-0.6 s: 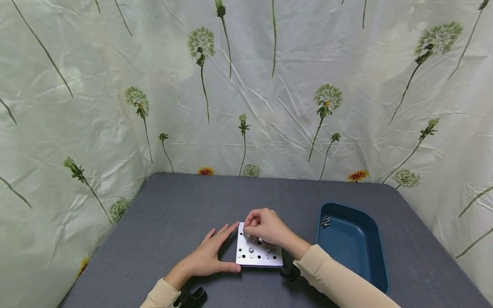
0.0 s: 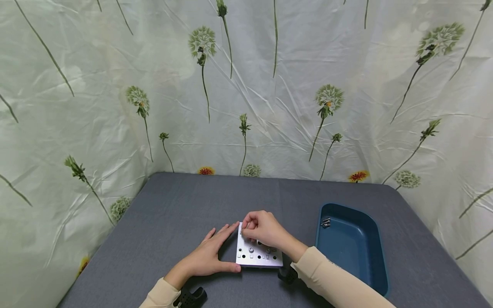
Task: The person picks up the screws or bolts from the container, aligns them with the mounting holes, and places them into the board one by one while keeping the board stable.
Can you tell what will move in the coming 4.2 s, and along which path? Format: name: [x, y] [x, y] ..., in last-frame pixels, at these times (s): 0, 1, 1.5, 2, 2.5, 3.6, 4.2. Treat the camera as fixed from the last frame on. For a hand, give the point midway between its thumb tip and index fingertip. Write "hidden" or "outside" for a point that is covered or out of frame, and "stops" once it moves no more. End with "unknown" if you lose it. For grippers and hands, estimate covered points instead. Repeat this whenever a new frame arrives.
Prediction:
right hand: [240, 233] [242, 234] [250, 232] [268, 226] [282, 221] [306, 217] [315, 216]

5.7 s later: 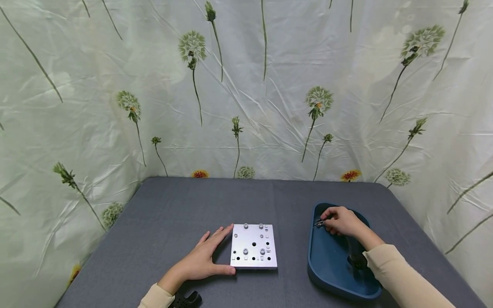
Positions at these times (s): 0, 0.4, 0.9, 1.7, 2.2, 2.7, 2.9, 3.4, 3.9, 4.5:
small silver screw: [320, 222] [320, 222] [320, 223] [322, 222] [324, 222] [325, 220] [323, 220] [312, 222] [304, 226] [294, 233]
right hand: [322, 224] [324, 227] [324, 230] [327, 229] [327, 225] [327, 221] [324, 220] [312, 221] [305, 225] [294, 231]

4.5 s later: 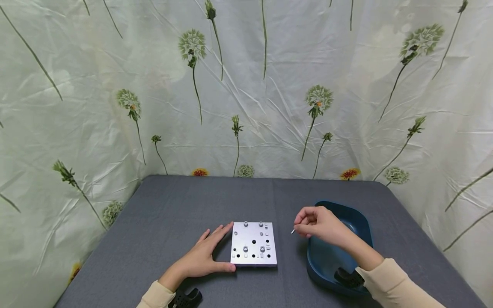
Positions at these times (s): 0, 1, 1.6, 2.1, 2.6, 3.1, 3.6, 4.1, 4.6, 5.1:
small silver screw: [293, 231] [271, 253] [269, 255] stops
right hand: [294, 229] [270, 252] [266, 257] [267, 253] [279, 239] [308, 217] [320, 217] [325, 221] [324, 222] [326, 225]

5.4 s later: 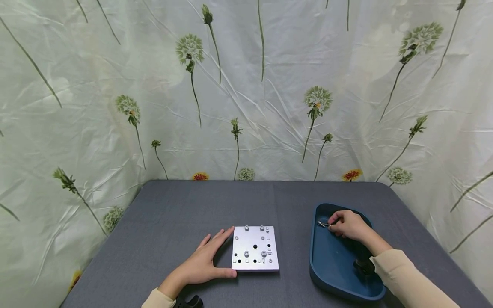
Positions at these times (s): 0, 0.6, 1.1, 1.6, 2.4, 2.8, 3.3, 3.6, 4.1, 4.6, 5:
small silver screw: [327, 225] [326, 226] [326, 225] [324, 225] [321, 225] [318, 224] [317, 222] [316, 220] [313, 218] [304, 219] [294, 221]
right hand: [328, 229] [329, 230] [330, 231] [328, 229] [324, 227] [320, 226] [316, 224] [315, 222] [313, 219] [304, 219] [294, 222]

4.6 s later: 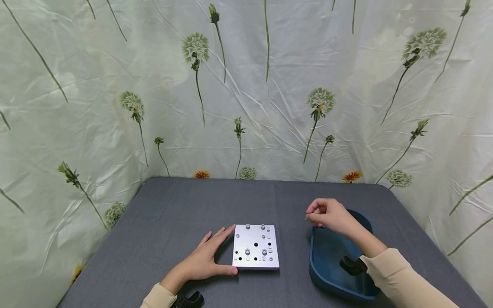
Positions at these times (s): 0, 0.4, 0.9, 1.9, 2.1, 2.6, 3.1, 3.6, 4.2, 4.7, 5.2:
small silver screw: [307, 218] [297, 220] [280, 227] [259, 238] [255, 240] [248, 246] [241, 250] [238, 251] stops
right hand: [305, 219] [295, 221] [280, 227] [257, 238] [254, 241] [248, 246] [241, 251] [237, 253] [234, 251] [242, 245] [254, 238]

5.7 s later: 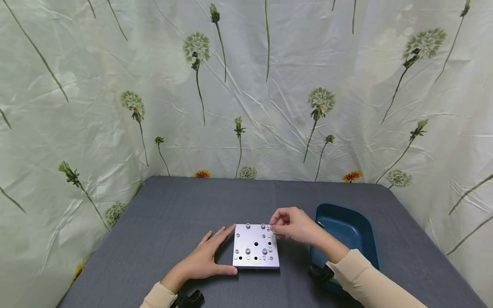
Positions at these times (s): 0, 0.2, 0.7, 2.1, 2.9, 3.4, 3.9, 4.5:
small silver screw: [320, 224] hidden hidden [319, 224] [322, 221] [326, 216] [324, 210] [319, 205]
right hand: [269, 230] [276, 227] [298, 218] [318, 225] [323, 224] [326, 219] [324, 214] [318, 210]

